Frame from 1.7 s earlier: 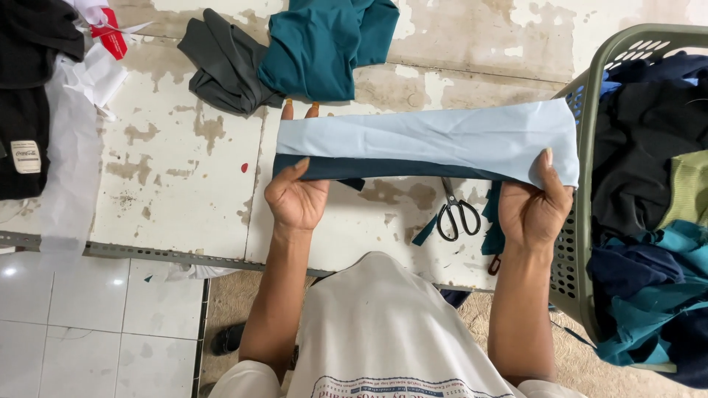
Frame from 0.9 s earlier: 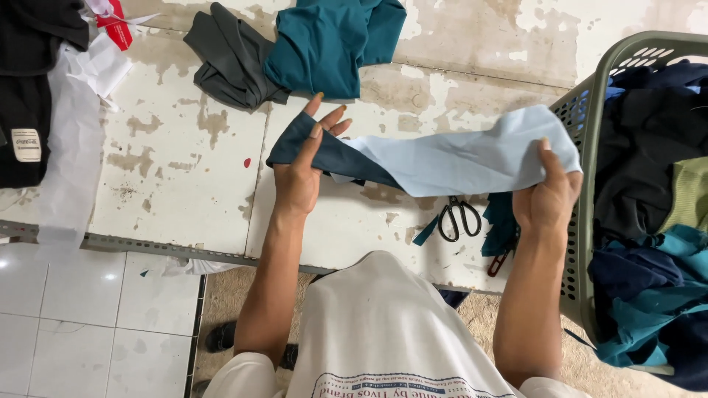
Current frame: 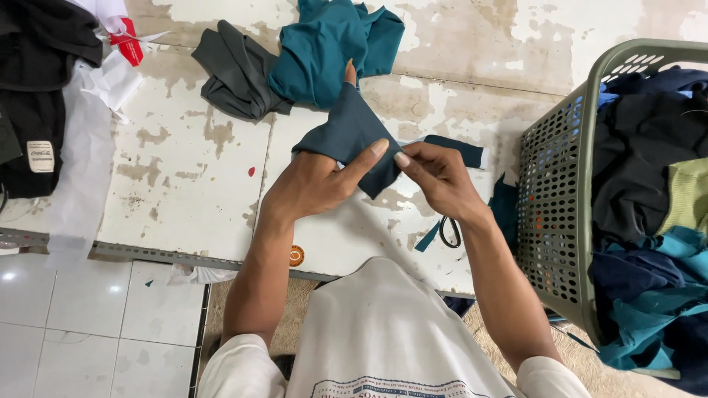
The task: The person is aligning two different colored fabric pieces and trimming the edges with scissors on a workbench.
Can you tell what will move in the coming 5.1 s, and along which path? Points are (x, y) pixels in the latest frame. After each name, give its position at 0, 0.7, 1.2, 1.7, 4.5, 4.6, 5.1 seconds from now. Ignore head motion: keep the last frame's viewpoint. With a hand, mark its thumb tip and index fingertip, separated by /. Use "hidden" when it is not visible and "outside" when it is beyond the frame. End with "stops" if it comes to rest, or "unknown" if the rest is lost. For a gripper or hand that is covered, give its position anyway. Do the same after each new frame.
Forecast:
layered dark teal and light blue fabric pieces: (360, 138) (409, 174) (410, 166) (419, 155) (437, 92) (419, 115) (395, 129)
left hand: (361, 156)/(366, 131) (360, 154)/(382, 160) (372, 168)/(383, 164) (381, 167)/(382, 141) (375, 187)/(365, 189) (393, 180)/(347, 175) (407, 84)/(380, 117)
right hand: (401, 160)/(392, 164) (442, 133)/(433, 145) (444, 147)/(443, 131) (449, 152)/(466, 97) outside outside (418, 173)/(402, 98)

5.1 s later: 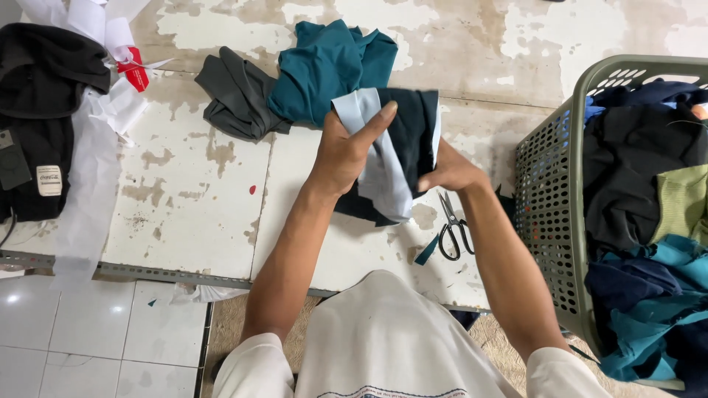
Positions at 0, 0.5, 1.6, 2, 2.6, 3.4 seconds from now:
layered dark teal and light blue fabric pieces: (387, 149) (397, 155) (378, 182) (402, 188) (371, 153) (376, 154)
left hand: (396, 109)/(372, 139) (356, 135)/(349, 158) (371, 163)/(377, 162) (387, 183)/(387, 169) (308, 135)/(310, 117) (364, 141)/(376, 127)
right hand: (412, 190)/(395, 119) (402, 171)/(405, 140) (411, 203)/(421, 168) (430, 175)/(422, 171) (503, 173)/(491, 181) (411, 170)/(416, 148)

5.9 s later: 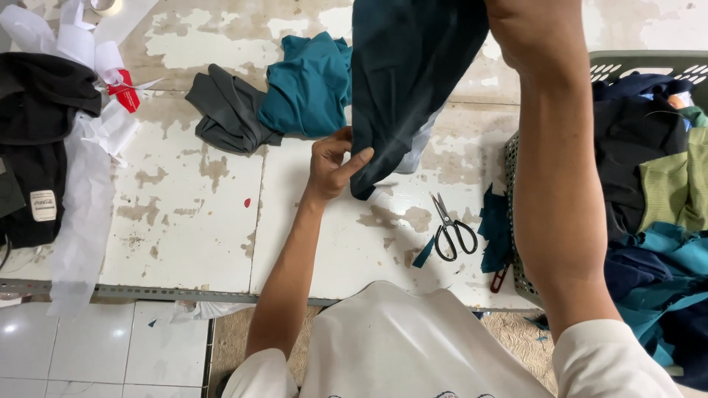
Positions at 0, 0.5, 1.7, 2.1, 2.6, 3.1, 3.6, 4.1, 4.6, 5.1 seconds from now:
layered dark teal and light blue fabric pieces: (407, 83) (411, 56) (388, 165) (381, 165) (373, 140) (369, 148) (367, 150) (366, 146) (374, 165) (360, 174)
left hand: (374, 154)/(362, 169) (400, 150)/(391, 139) (386, 161)/(380, 174) (372, 154)/(372, 152) (370, 152)/(364, 134) (360, 146)/(336, 112) (358, 141)/(344, 120) (331, 178)/(324, 98) (374, 173)/(382, 159) (364, 158)/(368, 151)

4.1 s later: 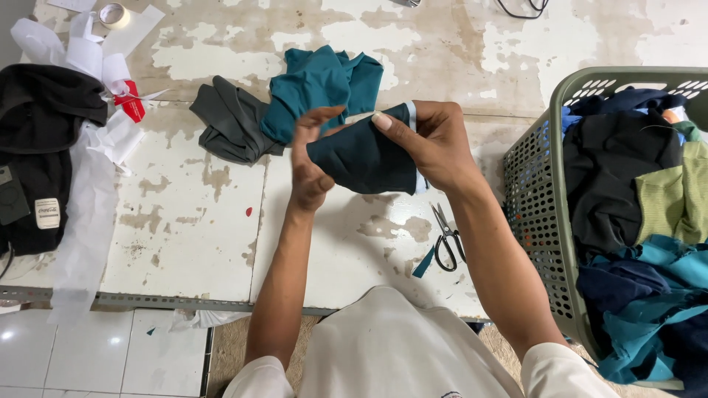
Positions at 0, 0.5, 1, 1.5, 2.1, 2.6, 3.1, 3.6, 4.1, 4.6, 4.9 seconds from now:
layered dark teal and light blue fabric pieces: (367, 158) (375, 176) (362, 184) (358, 164) (353, 169) (346, 167) (354, 160) (356, 168) (365, 166) (378, 178) (383, 178)
black-handled scissors: (447, 237) (447, 237) (447, 237) (447, 237) (447, 237) (447, 237) (450, 234) (451, 236) (446, 273) (439, 267) (439, 264)
left hand: (334, 189)/(327, 112) (375, 184)/(383, 170) (366, 169)/(370, 162) (351, 170)/(355, 151) (349, 181)/(356, 164) (356, 182)/(355, 174) (367, 179)/(362, 171) (367, 190)/(361, 173) (389, 193)/(373, 166) (411, 205)/(386, 171) (421, 209)/(401, 197)
right hand: (380, 119)/(380, 129) (389, 100)/(383, 119) (382, 171)/(380, 184) (396, 176)/(395, 178) (414, 189)/(409, 188) (433, 201)/(441, 199) (444, 252)/(453, 246) (443, 247)/(460, 247) (439, 300)/(434, 290) (422, 284)/(428, 281) (423, 280)/(422, 270)

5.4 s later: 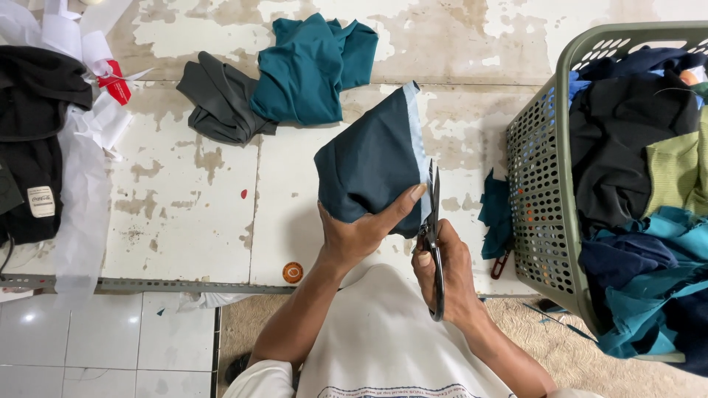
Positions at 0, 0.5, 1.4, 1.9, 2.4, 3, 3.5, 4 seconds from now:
layered dark teal and light blue fabric pieces: (376, 160) (376, 159) (348, 144) (330, 134) (322, 138) (358, 174) (353, 176) (347, 173)
black-handled scissors: (434, 235) (435, 233) (478, 204) (462, 207) (494, 192) (478, 180) (469, 177) (478, 172)
left hand: (421, 189)/(395, 176) (426, 186)/(393, 170) (395, 170)/(358, 135) (371, 157)/(337, 113) (351, 137)/(296, 98) (402, 222)/(390, 194) (403, 193)/(370, 186) (398, 196)/(365, 183)
right hand: (424, 249)/(421, 247) (427, 248)/(422, 250) (432, 227)/(448, 216) (402, 218)/(439, 203) (422, 195)/(454, 189) (414, 185)/(443, 188) (411, 180)/(437, 183) (416, 173)/(445, 178)

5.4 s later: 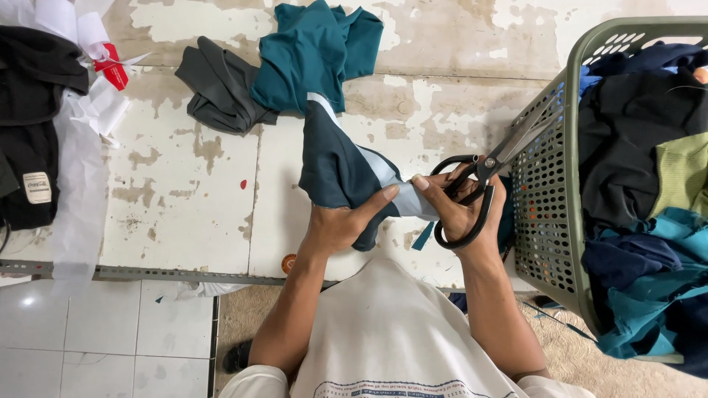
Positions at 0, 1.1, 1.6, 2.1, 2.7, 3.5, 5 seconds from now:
layered dark teal and light blue fabric pieces: (352, 174) (353, 169) (359, 168) (354, 167) (362, 169) (367, 170) (368, 174)
black-handled scissors: (485, 170) (451, 255) (439, 254) (437, 256) (432, 264) (434, 261) (453, 249)
left hand: (409, 207)/(378, 171) (390, 201)/(366, 151) (395, 205)/(374, 148) (390, 210)/(372, 149) (386, 235)/(380, 188) (381, 236)/(378, 192) (399, 204)/(386, 202)
right hand: (419, 179)/(447, 180) (452, 278)/(442, 266) (430, 275)/(433, 268) (437, 285)/(429, 267) (424, 293)/(428, 275) (423, 281)/(444, 274) (449, 290)/(440, 260)

